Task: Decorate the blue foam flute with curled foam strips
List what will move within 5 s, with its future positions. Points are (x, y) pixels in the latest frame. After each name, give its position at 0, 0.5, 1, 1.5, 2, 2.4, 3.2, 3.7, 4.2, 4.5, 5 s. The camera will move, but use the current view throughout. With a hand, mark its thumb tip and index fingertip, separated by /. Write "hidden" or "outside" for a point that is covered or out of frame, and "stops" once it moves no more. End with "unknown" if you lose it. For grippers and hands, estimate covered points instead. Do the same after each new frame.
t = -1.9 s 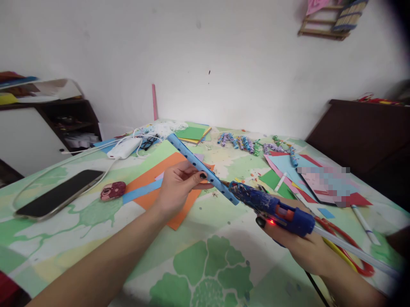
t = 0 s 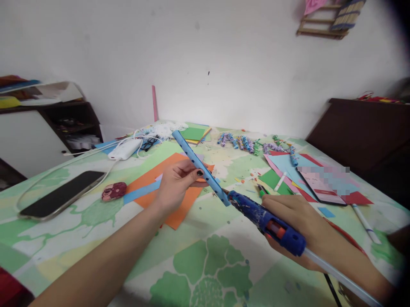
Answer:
blue foam flute with black dots: (201, 168) (194, 161) (207, 172) (215, 195) (214, 203) (215, 203) (220, 208) (218, 211) (217, 207) stops
blue hot glue gun: (265, 220) (260, 200) (233, 231) (236, 235) stops
left hand: (205, 170)/(207, 169) (199, 162)/(199, 158) (208, 172)/(207, 168) (220, 200)/(213, 193) (218, 209)/(209, 201) (220, 209)/(211, 201) (225, 212)/(216, 207) (230, 219)/(220, 206) (232, 217)/(224, 200) (236, 215)/(226, 201) (238, 213)/(226, 201)
right hand: (263, 228)/(273, 230) (259, 210)/(262, 208) (257, 242)/(243, 225) (247, 213)/(250, 201) (250, 219)/(252, 211) (250, 216)/(253, 206) (253, 221)/(265, 193) (252, 224)/(263, 196) (246, 221)/(255, 199) (245, 216)/(253, 199) (249, 213)/(251, 203)

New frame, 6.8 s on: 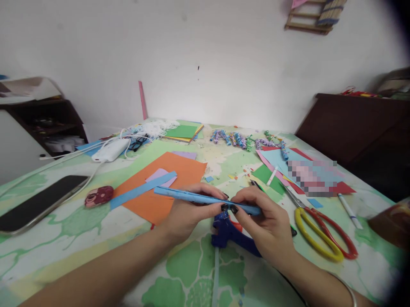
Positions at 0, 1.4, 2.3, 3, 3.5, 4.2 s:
blue foam flute with black dots: (207, 200) (208, 202) (206, 204) (204, 207) (211, 197) (173, 161)
left hand: (225, 206)/(223, 200) (226, 206)/(222, 202) (227, 216)/(225, 206) (227, 225)/(222, 213) (221, 207)/(218, 194) (175, 154)/(180, 152)
right hand: (236, 206)/(235, 206) (234, 207)/(233, 208) (235, 209)/(235, 208) (233, 223)/(236, 214) (235, 212)/(235, 206) (269, 182)/(269, 186)

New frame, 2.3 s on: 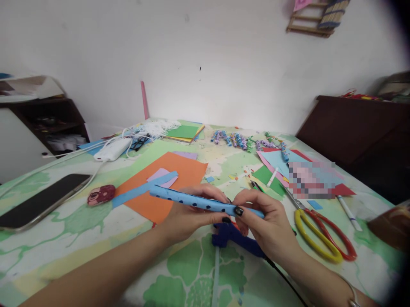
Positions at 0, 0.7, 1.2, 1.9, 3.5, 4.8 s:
blue foam flute with black dots: (207, 204) (205, 207) (212, 197) (175, 161) (195, 168) (206, 185)
scissors with yellow and red handles: (313, 222) (313, 222) (313, 222) (313, 222) (320, 195) (247, 214)
left hand: (228, 216)/(226, 206) (228, 225)/(224, 212) (222, 207)/(220, 194) (177, 154)/(182, 152) (198, 174)/(207, 161) (204, 187)/(210, 199)
right hand: (236, 209)/(236, 208) (234, 223)/(237, 214) (236, 213)/(236, 206) (269, 183)/(269, 187) (307, 209)/(307, 182) (224, 230)/(237, 199)

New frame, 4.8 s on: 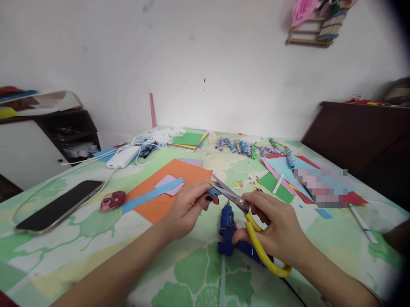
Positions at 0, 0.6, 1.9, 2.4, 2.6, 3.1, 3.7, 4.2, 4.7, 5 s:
blue foam flute with black dots: (212, 192) (211, 194) (203, 190) (204, 191) (204, 191) (202, 190) (203, 190) (206, 179) (188, 188) (184, 194)
scissors with yellow and red handles: (252, 221) (253, 220) (249, 219) (248, 218) (248, 218) (248, 216) (250, 217) (255, 202) (256, 197) (259, 200)
left hand: (210, 194)/(216, 206) (212, 195)/(216, 208) (215, 193)/(214, 185) (217, 198)/(213, 189) (217, 198)/(213, 189) (210, 193)/(211, 186) (211, 195)/(215, 189) (207, 182)/(214, 175) (188, 163)/(195, 159) (183, 160)/(191, 163)
right hand: (230, 238)/(242, 206) (233, 235)/(244, 208) (230, 230)/(241, 206) (231, 231)/(241, 208) (232, 228)/(242, 209) (238, 222)/(244, 204) (236, 224)/(245, 204) (242, 208)/(249, 194) (248, 198)/(253, 188) (259, 201)/(257, 192)

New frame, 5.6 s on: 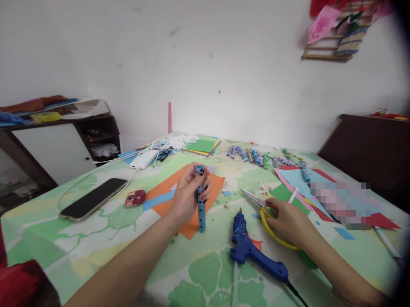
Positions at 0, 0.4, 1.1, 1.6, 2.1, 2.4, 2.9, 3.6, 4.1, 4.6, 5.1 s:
blue foam flute with black dots: (201, 199) (206, 195) (219, 191) (220, 188) (220, 187) (219, 187) (220, 188) (217, 183) (218, 184) (222, 181) (223, 177)
scissors with yellow and red handles: (268, 212) (264, 211) (265, 212) (284, 214) stops
left hand: (207, 170)/(207, 177) (216, 183)/(219, 176) (223, 187)/(221, 184) (236, 199)/(233, 196) (239, 211)/(237, 204) (238, 212)/(236, 206) (236, 204)/(232, 197) (239, 208)/(236, 205) (238, 210)/(238, 203) (238, 204)/(239, 196) (230, 194)/(235, 187)
right hand: (270, 215)/(266, 204) (267, 215)/(267, 200) (267, 207)/(264, 212) (237, 216)/(233, 219) (242, 216)/(236, 214) (241, 219)/(236, 214) (243, 220)/(239, 215) (244, 221)/(238, 210) (247, 219)/(239, 212) (246, 218)/(241, 213) (276, 218)/(269, 220)

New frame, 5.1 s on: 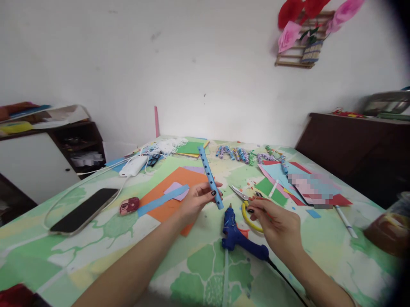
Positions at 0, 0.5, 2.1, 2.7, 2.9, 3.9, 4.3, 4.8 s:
blue foam flute with black dots: (211, 177) (212, 179) (213, 186) (208, 184) (203, 179) (195, 174) stops
blue hot glue gun: (236, 236) (237, 241) outside outside outside hidden hidden hidden
scissors with yellow and red handles: (251, 205) (251, 205) (251, 205) (252, 206) (251, 199) (244, 219) stops
left hand: (218, 192)/(222, 185) (216, 196)/(220, 183) (218, 195)/(219, 191) (213, 189)/(215, 184) (208, 184)/(209, 178) (204, 179)/(202, 173) stops
right hand: (255, 207)/(250, 210) (256, 256)/(254, 242) (359, 245)/(359, 244) (259, 213)/(257, 202) (252, 207)/(252, 187) (237, 234)/(242, 213) (236, 236)/(240, 214) (240, 231)/(241, 213)

